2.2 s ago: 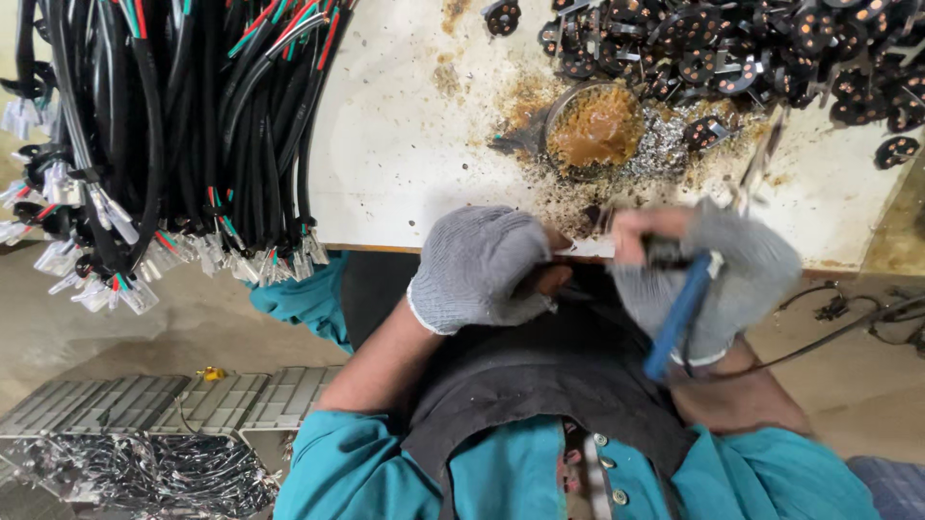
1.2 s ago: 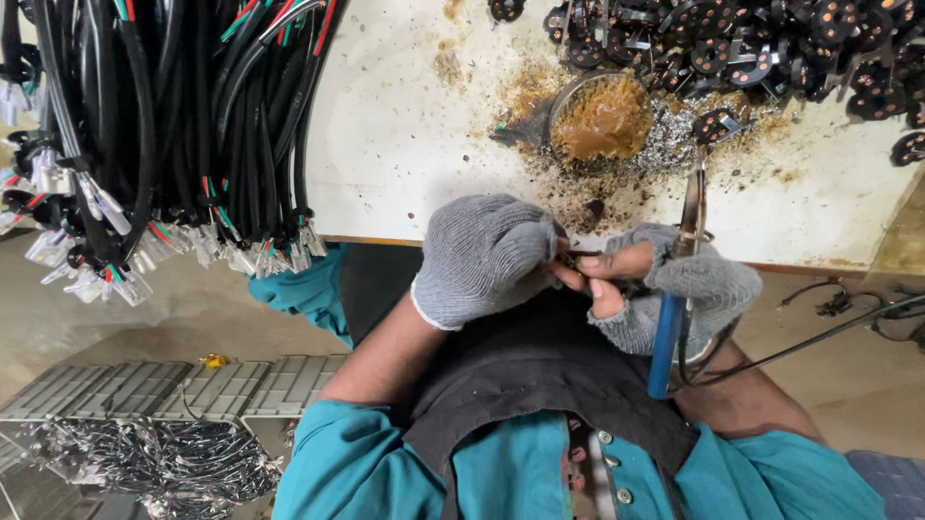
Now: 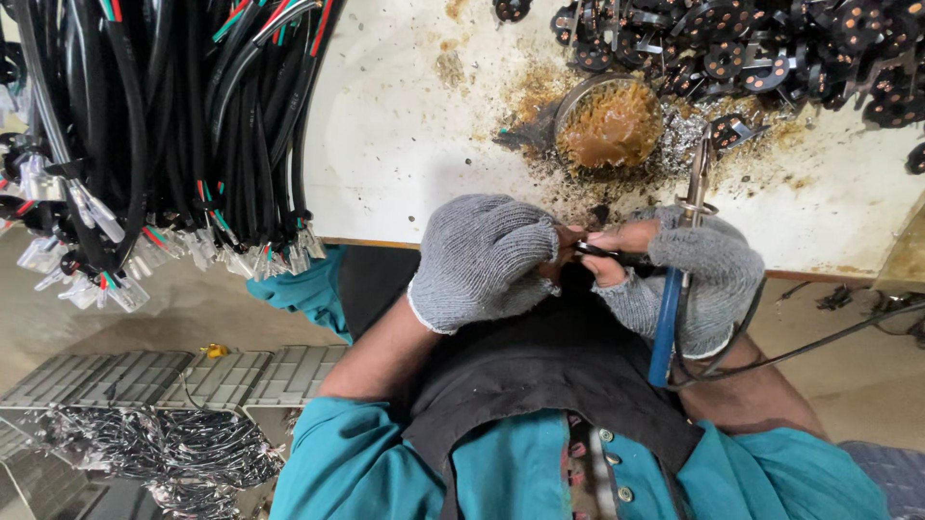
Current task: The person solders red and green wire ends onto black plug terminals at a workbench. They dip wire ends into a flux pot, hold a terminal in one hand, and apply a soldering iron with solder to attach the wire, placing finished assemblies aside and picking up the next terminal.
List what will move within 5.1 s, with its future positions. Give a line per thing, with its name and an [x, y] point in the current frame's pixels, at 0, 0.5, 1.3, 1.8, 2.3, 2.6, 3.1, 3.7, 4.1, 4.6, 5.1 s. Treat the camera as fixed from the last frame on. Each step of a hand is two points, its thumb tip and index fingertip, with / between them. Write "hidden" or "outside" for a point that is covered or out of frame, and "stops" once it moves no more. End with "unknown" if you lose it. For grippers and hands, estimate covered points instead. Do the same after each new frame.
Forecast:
blue-handled soldering iron: [676, 267] [665, 278] [709, 287] [680, 264] [662, 286] [634, 304] [630, 314] [614, 307] [613, 305] [610, 300] [641, 326]
round black plug terminal: [585, 248] [577, 249] [590, 223] [595, 217] stops
left hand: [552, 284]/[566, 241] [559, 287]/[553, 248] [561, 265]/[565, 241] [560, 287]/[557, 256] [554, 251]/[562, 223] [530, 234]/[554, 211] [548, 262]/[571, 226] [555, 224]/[557, 211] [553, 231]/[559, 208] [551, 217]/[557, 196] [547, 245]/[567, 221]
right hand: [586, 259]/[611, 243] [581, 256]/[593, 245] [621, 258]/[649, 242] [595, 242]/[632, 249] [618, 278]/[624, 260] [596, 310]/[600, 293] [588, 316]/[627, 311] [578, 303]/[596, 283] [571, 298]/[584, 257] [573, 296]/[599, 269] [608, 320]/[622, 309]

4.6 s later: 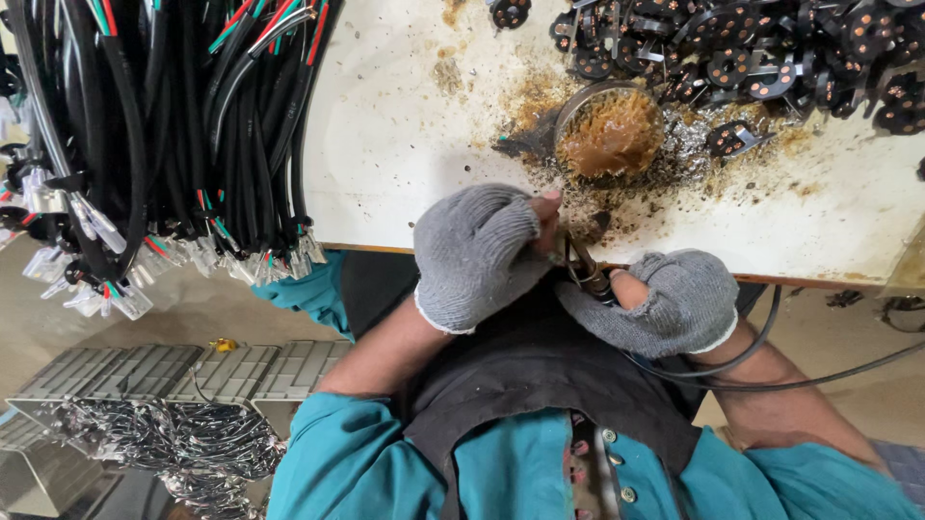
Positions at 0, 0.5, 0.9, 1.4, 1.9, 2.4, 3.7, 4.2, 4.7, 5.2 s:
blue-handled soldering iron: [613, 303] [644, 330] [657, 324] [652, 325] [719, 310] [710, 258] [737, 284] [684, 305] [694, 301] [707, 303]
black cable with red and green wires: hidden hidden hidden hidden hidden hidden [558, 292] [563, 289] [556, 265] [542, 286]
left hand: [553, 221]/[559, 201] [549, 250]/[569, 226] [552, 254]/[564, 246] [560, 249]/[573, 228] [554, 269]/[548, 258] [576, 280]/[603, 230] [475, 332]/[480, 318] [574, 311]/[571, 285] [551, 280]/[544, 277] [557, 316]/[571, 242]
right hand: [576, 298]/[602, 272] [611, 323]/[625, 312] [619, 319]/[640, 305] [633, 288]/[649, 299] [669, 318]/[660, 295] [609, 243]/[644, 239] [629, 273]/[636, 260] [585, 294]/[600, 280] [591, 283]/[606, 273] [599, 298]/[619, 286]

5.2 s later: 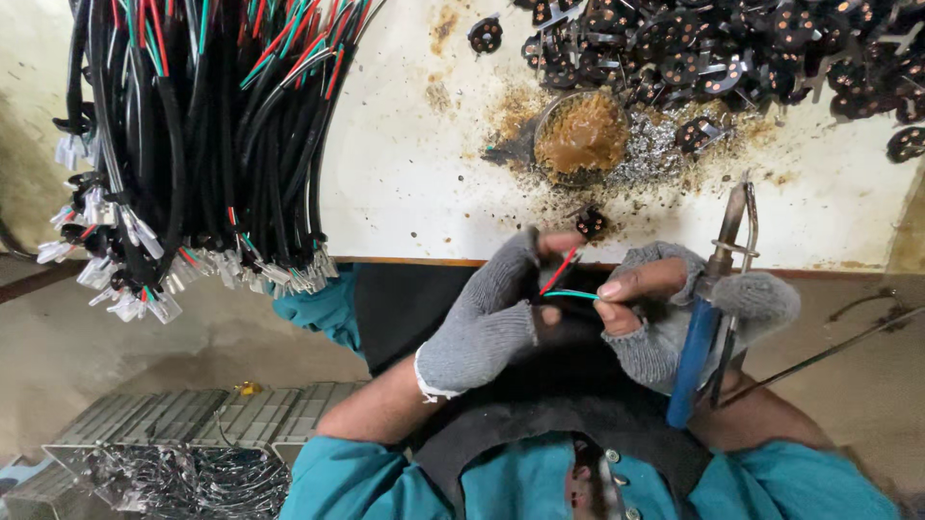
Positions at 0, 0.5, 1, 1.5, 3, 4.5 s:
blue-handled soldering iron: [708, 303] [727, 283] [686, 283] [692, 284] [674, 273] [662, 337]
black cable with red and green wires: [543, 295] [526, 288] [542, 278] [543, 278] [492, 178] [569, 254]
left hand: [557, 321]/[568, 250] [554, 293]/[541, 289] [564, 288]/[557, 278] [566, 294]/[552, 281] [524, 181]/[496, 171] [570, 279]/[553, 254]
right hand: [601, 306]/[619, 292] [616, 287]/[632, 269] [588, 292]/[603, 277] [595, 301]/[606, 270] [601, 247]/[628, 255] [618, 328]/[631, 306]

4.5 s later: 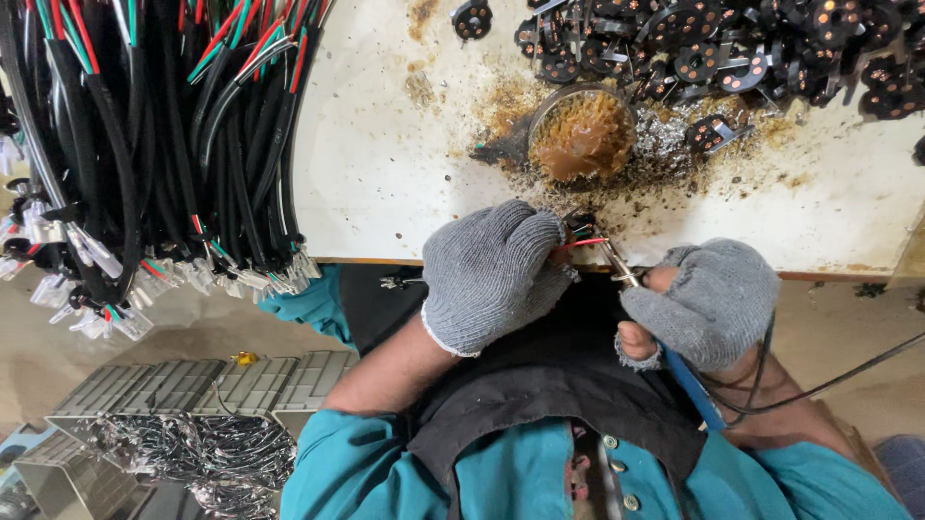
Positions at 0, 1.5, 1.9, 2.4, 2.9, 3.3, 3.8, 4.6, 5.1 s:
blue-handled soldering iron: [658, 332] [666, 326] [658, 329] [646, 325] [660, 332] [683, 284] [677, 254] [687, 270] [687, 288]
black cable with red and green wires: [564, 247] [567, 243] [560, 247] [558, 247] [557, 246] [556, 245] [560, 242] [573, 270] [571, 270]
left hand: [565, 272]/[547, 248] [567, 257]/[553, 241] [566, 258]/[553, 240] [562, 264]/[553, 235] [565, 263]/[555, 234] [561, 262]/[552, 233] [563, 260]/[554, 229] [565, 278]/[558, 270] [568, 285]/[557, 260]
right hand: [613, 321]/[627, 300] [627, 314]/[627, 292] [619, 317]/[618, 296] [620, 328]/[601, 299] [633, 310]/[645, 305] [644, 276]/[640, 247] [581, 257]/[603, 223] [585, 271]/[609, 253] [589, 279]/[607, 270]

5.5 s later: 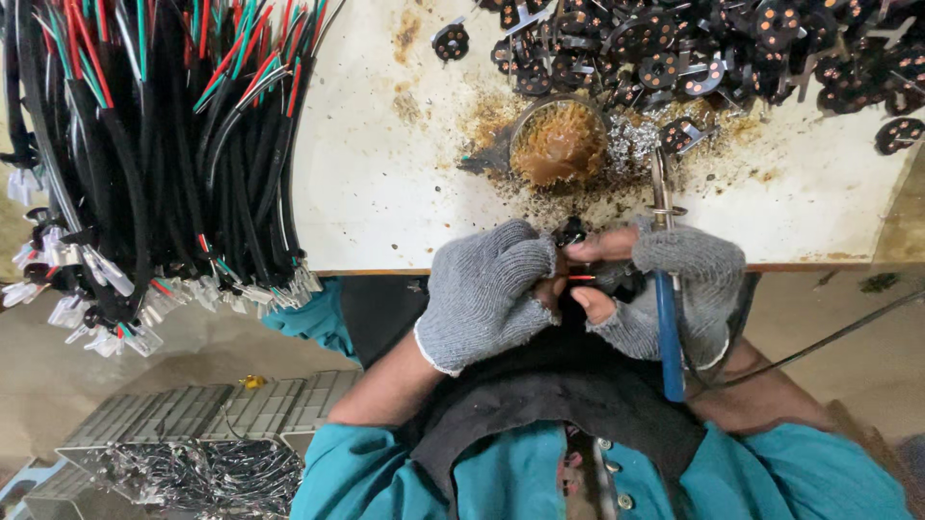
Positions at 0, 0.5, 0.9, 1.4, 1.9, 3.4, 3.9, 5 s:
blue-handled soldering iron: [666, 274] [672, 275] [709, 286] [708, 283] [676, 281] [727, 262] [727, 263] [699, 291]
round black plug terminal: [571, 231] [571, 241] [568, 241] [565, 237] [567, 232] [477, 109] [472, 109] [585, 257]
black cable with red and green wires: [565, 277] [565, 285] [563, 283] [563, 277] [562, 276] [469, 166] [463, 166] [534, 290]
left hand: [561, 290]/[552, 267] [560, 297]/[550, 279] [560, 296]/[548, 280] [557, 288]/[548, 276] [560, 300]/[541, 287] [505, 164]/[484, 158] [500, 160]/[482, 155] [569, 314]/[549, 302]
right hand: [578, 293]/[581, 251] [587, 299]/[598, 279] [590, 293]/[608, 280] [602, 280]/[611, 267] [581, 270]/[593, 264] [636, 252]/[643, 241] [642, 242]/[650, 243] [613, 246]/[602, 244]

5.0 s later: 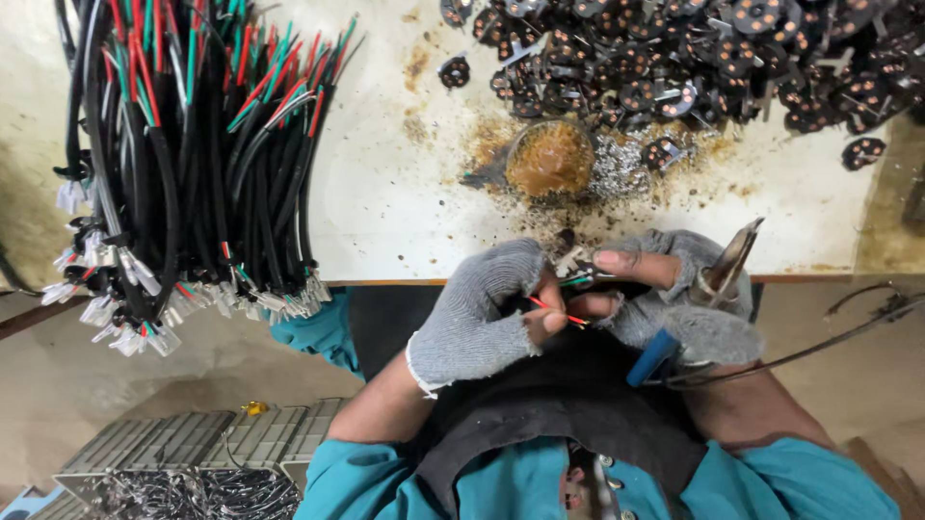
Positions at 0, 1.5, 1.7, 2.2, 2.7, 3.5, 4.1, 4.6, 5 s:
blue-handled soldering iron: [694, 306] [624, 284] [622, 284] [632, 339] [618, 335] [632, 337] [628, 342] [624, 340] [644, 343]
round black plug terminal: [581, 270] [557, 247] [556, 245] [558, 243] [561, 246] stops
black cable with red and green wires: [532, 300] [544, 258] stops
left hand: [565, 323]/[546, 313] [537, 280]/[529, 252] [543, 273]/[532, 250] [548, 266]/[534, 264] [550, 269]/[537, 264] stops
right hand: [609, 263]/[600, 262] [600, 269]/[584, 246] [596, 265]/[580, 247] [596, 330]/[597, 304] [600, 346]/[582, 322] [608, 330]/[605, 306] [611, 342]/[603, 322] [605, 344]/[595, 331] [620, 337]/[617, 318]

